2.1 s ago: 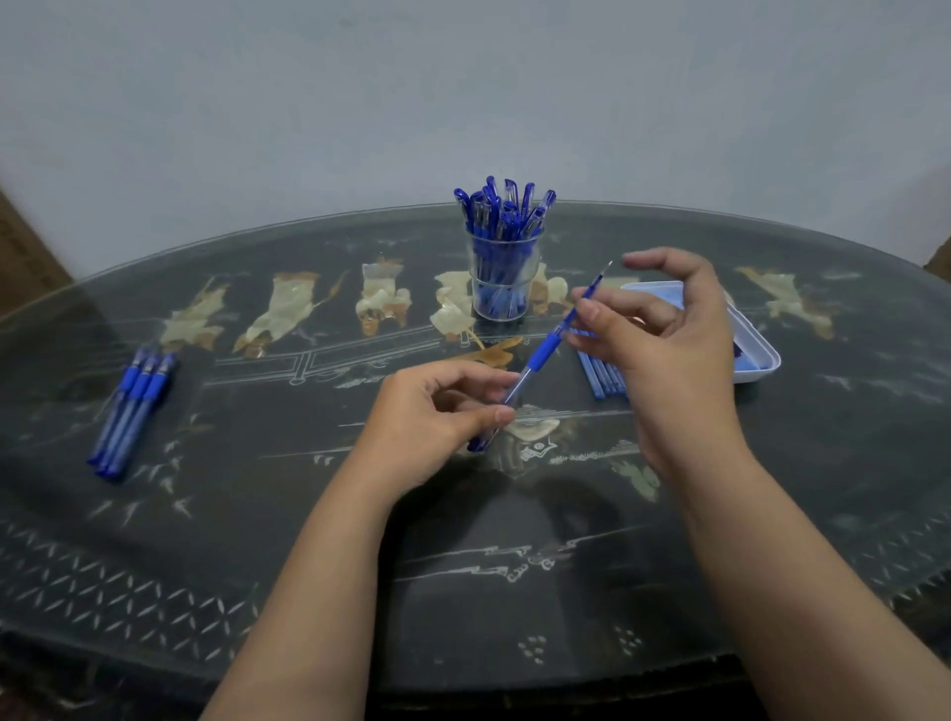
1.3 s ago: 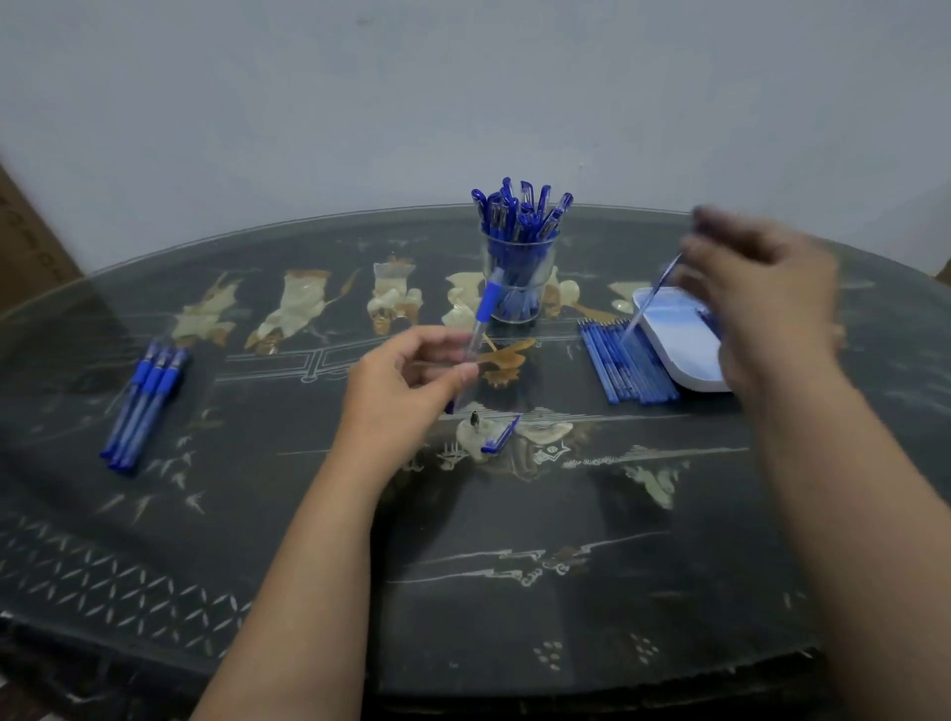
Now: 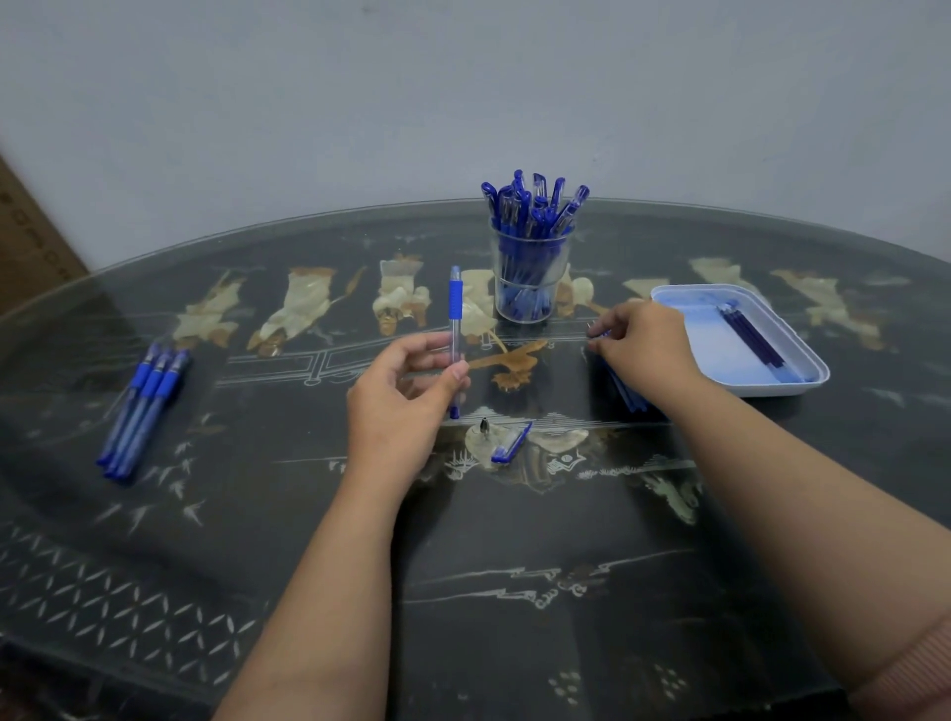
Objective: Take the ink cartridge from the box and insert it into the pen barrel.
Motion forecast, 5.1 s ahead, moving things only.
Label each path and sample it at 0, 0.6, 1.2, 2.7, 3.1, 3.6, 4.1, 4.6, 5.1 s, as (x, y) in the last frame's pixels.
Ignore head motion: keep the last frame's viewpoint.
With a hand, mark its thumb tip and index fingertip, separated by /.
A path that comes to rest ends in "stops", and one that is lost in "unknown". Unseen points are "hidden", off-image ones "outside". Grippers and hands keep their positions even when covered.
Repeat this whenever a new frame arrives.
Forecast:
clear pen with blue grip: (455, 340) (481, 347) (480, 346) (502, 361) (504, 362) (497, 358) (493, 361) (483, 358) (459, 349)
small metal pen tip: (484, 427) (484, 427) (484, 427) (484, 427) (484, 427) (484, 427) (484, 427) (484, 427) (516, 361)
dark blue ink cartridge: hidden hidden hidden (629, 237) (609, 230) (605, 228) (598, 230) (533, 262) hidden
left hand: (462, 373)/(455, 345) (483, 383)/(477, 347) (485, 380)/(479, 345) (498, 395)/(502, 355) (499, 396)/(502, 356) (494, 391)/(496, 352) (491, 391)/(493, 353) (480, 387)/(483, 352) (448, 378)/(460, 350)
right hand: (597, 342)/(590, 340) (736, 326)/(711, 321) (754, 361)/(739, 342) (607, 253)/(610, 235) (586, 254)/(586, 236) (585, 246)/(586, 228) (579, 248)/(582, 231) (514, 303)/(508, 301) (480, 421)/(480, 421)

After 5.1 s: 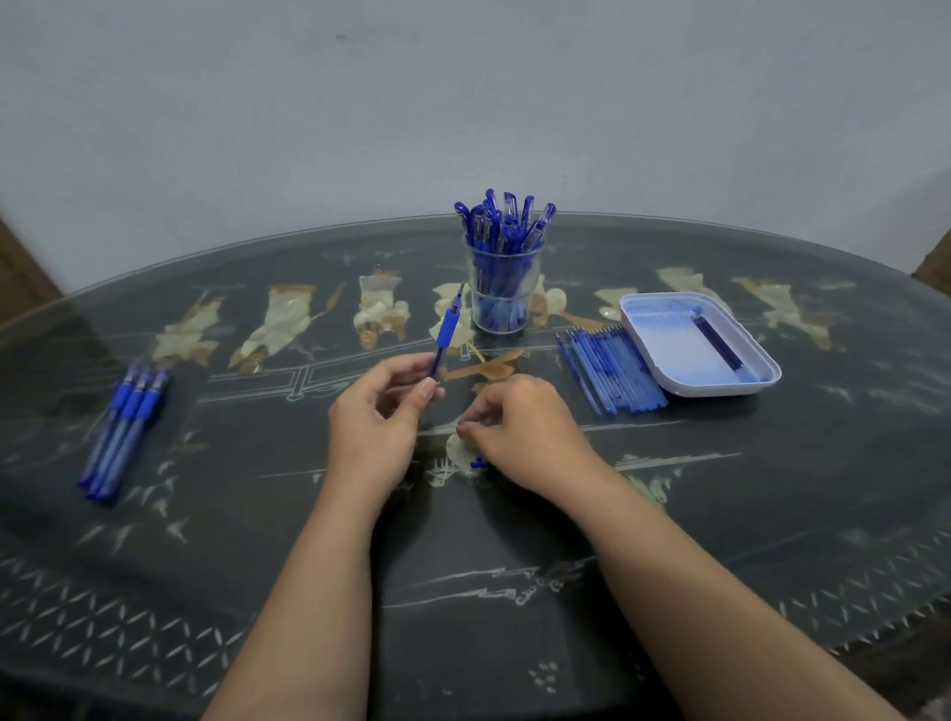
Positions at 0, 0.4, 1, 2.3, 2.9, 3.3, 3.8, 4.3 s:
clear pen with blue grip: (437, 361) (446, 373) (453, 378) (456, 378) (456, 380) (455, 379) (452, 375) (430, 357)
blue pen cap: (478, 461) (478, 461) (478, 461) (478, 461) (478, 461) (478, 461) (478, 461) (482, 424)
small metal pen tip: (491, 369) (515, 311) (498, 328) (503, 325) (503, 324) (503, 323) (504, 321) (446, 290)
left hand: (426, 389)/(437, 362) (432, 394)/(451, 366) (442, 399)/(461, 369) (445, 398)/(463, 371) (444, 402)/(462, 373) (443, 401)/(458, 373) (439, 400)/(454, 371) (424, 387)/(433, 359)
right hand: (459, 430)/(459, 430) (525, 316)/(524, 309) (502, 327)/(501, 328) (499, 311)/(507, 314) (488, 321)/(504, 329) (493, 316)/(498, 331) (490, 330)/(498, 321) (487, 425)/(484, 421)

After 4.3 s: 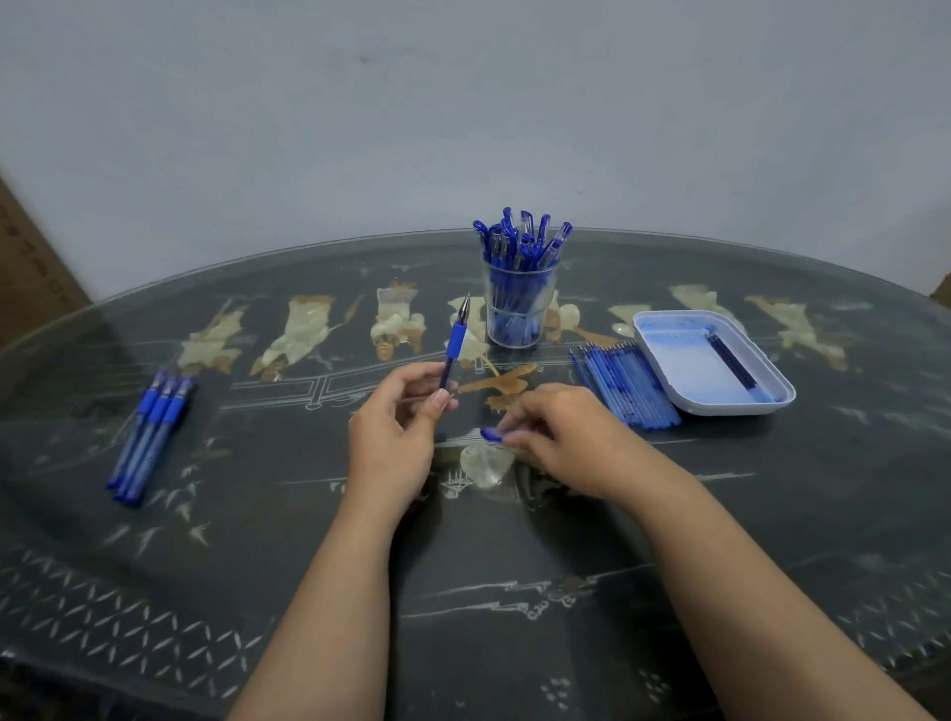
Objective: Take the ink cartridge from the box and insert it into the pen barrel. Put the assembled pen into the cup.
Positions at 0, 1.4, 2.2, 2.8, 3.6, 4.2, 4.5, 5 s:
clear pen with blue grip: (447, 370) (475, 393) (471, 392) (590, 179) (540, 266) (536, 277) hidden hidden
blue pen cap: (496, 437) (517, 336) (512, 335) (661, 109) (556, 235) (551, 246) hidden hidden
left hand: (440, 400)/(450, 372) (464, 418)/(478, 394) (464, 417)/(475, 391) (412, 411)/(407, 394) (413, 410)/(404, 391) (413, 409)/(405, 391) (416, 415)/(411, 395) (150, 447)/(148, 421)
right hand: (502, 439)/(498, 434) (510, 348)/(526, 332) (508, 348)/(516, 329) (660, 125)/(674, 93) (573, 235)/(563, 223) (580, 267)/(547, 222) (569, 313)/(565, 264) (327, 449)/(302, 438)

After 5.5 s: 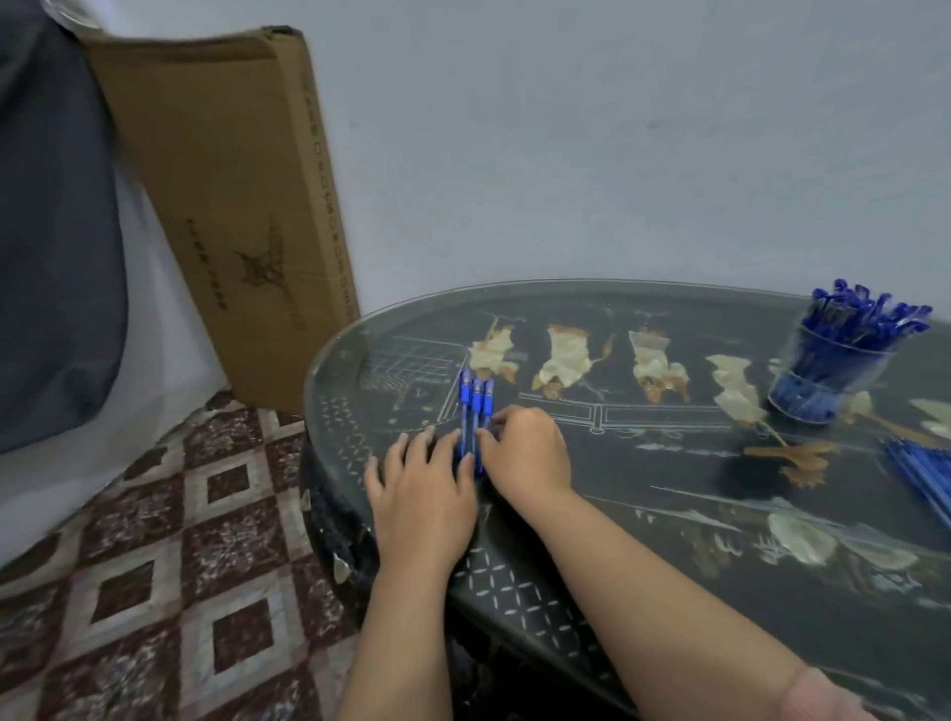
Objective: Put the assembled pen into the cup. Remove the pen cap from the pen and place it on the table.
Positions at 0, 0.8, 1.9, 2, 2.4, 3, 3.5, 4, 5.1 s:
clear pen with blue grip: (483, 430) (615, 469) outside outside outside outside outside outside outside
blue pen cap: (489, 389) (564, 444) (881, 553) (883, 552) (897, 564) (903, 566) (861, 534) (901, 553) (901, 553)
small metal pen tip: hidden (568, 445) (879, 550) (881, 552) (892, 562) (889, 564) (908, 547) (885, 547) (893, 547)
left hand: (465, 451)/(454, 425) (464, 447)/(446, 419) (892, 567)/(906, 538) (888, 566)/(904, 540) (881, 569)/(909, 559) (875, 564)/(914, 566) (819, 524)/(842, 529) (900, 575)/(905, 547) (941, 568)/(895, 526)
right hand: (483, 425)/(494, 422) (638, 484)/(623, 467) outside/(936, 560) outside/(930, 554) outside outside/(945, 578) outside outside/(942, 557) outside/(942, 554)

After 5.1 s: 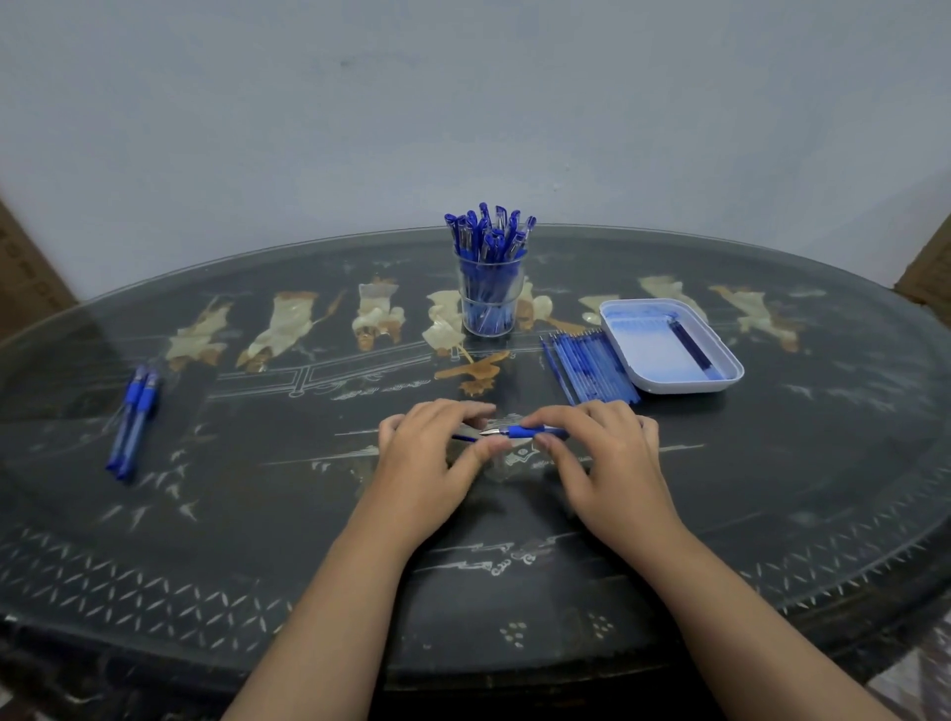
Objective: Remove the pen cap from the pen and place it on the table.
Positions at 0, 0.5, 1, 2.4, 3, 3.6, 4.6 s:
clear pen with blue grip: (550, 433) (550, 433) (551, 432) (567, 409) (528, 413) (532, 430) (436, 370)
small metal pen tip: (493, 431) (492, 433) (486, 430) hidden hidden hidden (438, 436)
pale blue ink cartridge: hidden hidden hidden (562, 405) (530, 398) (556, 389) (575, 281)
left hand: (508, 439)/(500, 412) (495, 438)/(491, 432) (482, 422)/(482, 440) (459, 427)/(443, 400) (525, 460)/(523, 412) (515, 474)/(529, 430) (433, 408)/(436, 370)
right hand: (543, 441)/(530, 425) (543, 442)/(530, 426) (545, 440)/(531, 424) (558, 413)/(544, 395) (544, 387)/(559, 344) (583, 360)/(596, 332) (589, 265)/(593, 237)

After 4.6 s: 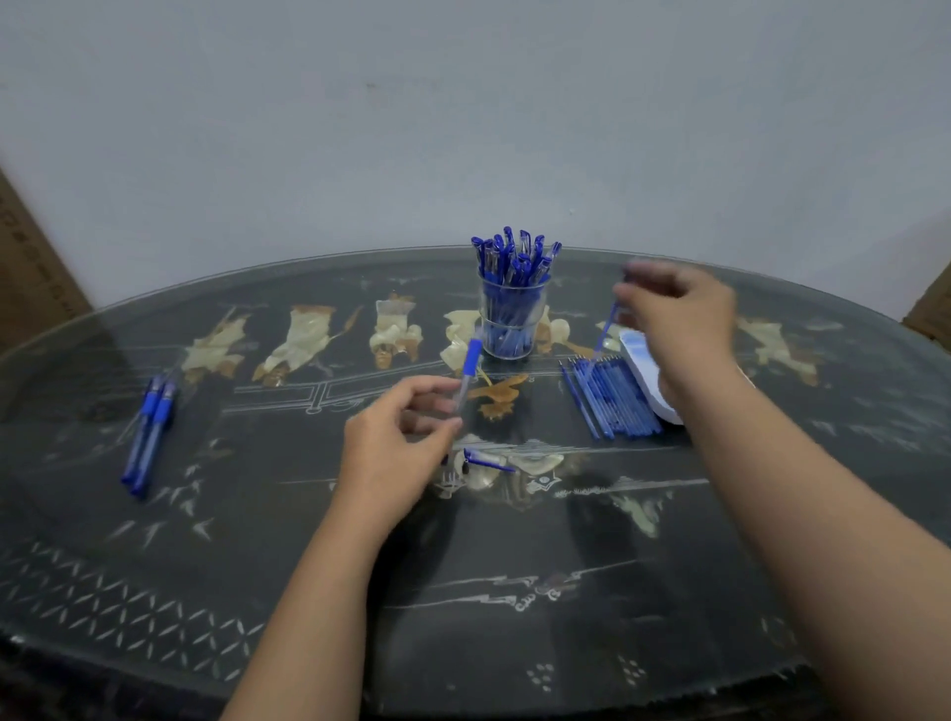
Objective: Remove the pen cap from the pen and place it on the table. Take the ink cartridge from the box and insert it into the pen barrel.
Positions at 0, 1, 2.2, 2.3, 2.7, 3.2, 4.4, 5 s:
clear pen with blue grip: (462, 394) (442, 386) (436, 383) (438, 384) (442, 384) (443, 385) (464, 402) (476, 415)
pale blue ink cartridge: (614, 312) (579, 406) (583, 402) (583, 402) (583, 402) (583, 402) hidden hidden
dark blue ink cartridge: hidden hidden hidden hidden hidden (691, 368) (558, 320) (587, 316)
left hand: (458, 432)/(463, 394) (443, 422)/(440, 385) (436, 415)/(432, 380) (437, 416)/(434, 379) (441, 417)/(439, 379) (444, 419)/(440, 382) (451, 436)/(465, 397) (463, 443)/(479, 406)
right hand: (617, 293)/(624, 267) (571, 373)/(559, 375) (729, 391)/(711, 375) (729, 393)/(713, 380) (726, 394)/(709, 379) (724, 391)/(709, 382) (534, 346)/(532, 330) (558, 337)/(555, 321)

